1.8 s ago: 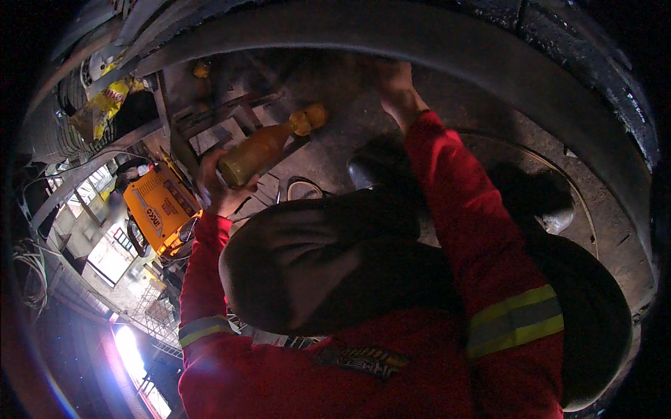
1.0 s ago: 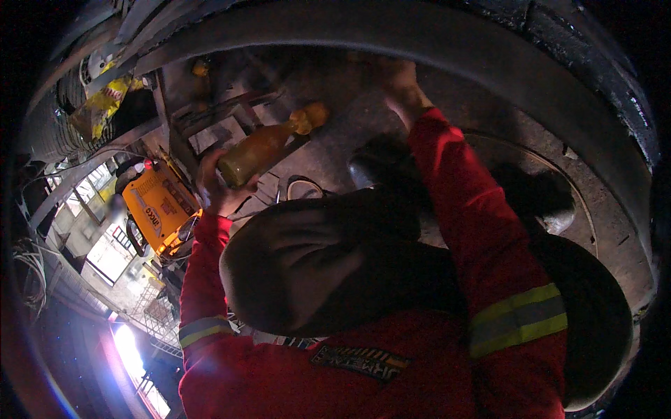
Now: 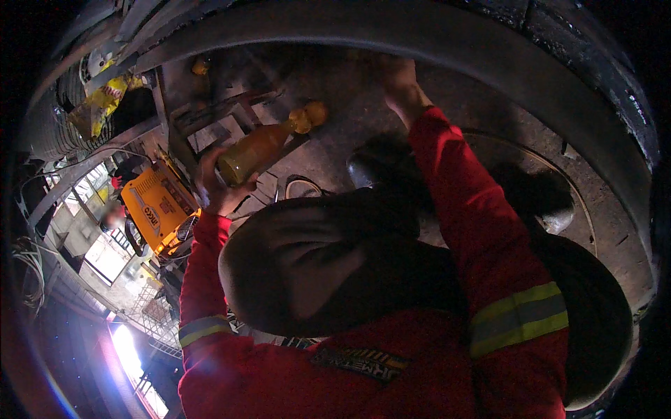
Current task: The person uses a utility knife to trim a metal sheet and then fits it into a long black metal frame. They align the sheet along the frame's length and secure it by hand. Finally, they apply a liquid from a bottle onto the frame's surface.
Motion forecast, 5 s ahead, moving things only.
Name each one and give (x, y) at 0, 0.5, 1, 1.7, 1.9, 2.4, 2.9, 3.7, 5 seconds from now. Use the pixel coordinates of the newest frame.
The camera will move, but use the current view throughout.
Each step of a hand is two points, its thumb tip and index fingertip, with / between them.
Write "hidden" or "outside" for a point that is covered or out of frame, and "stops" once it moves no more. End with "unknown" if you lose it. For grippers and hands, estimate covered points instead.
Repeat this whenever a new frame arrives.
right hand: (362, 51)/(368, 35) (366, 50)/(371, 36) (368, 47)/(369, 39) (370, 49)/(370, 38) (369, 51)/(368, 41) (367, 48)/(369, 40) (370, 46)/(372, 36) (369, 47)/(368, 40) (374, 44)/(375, 37)

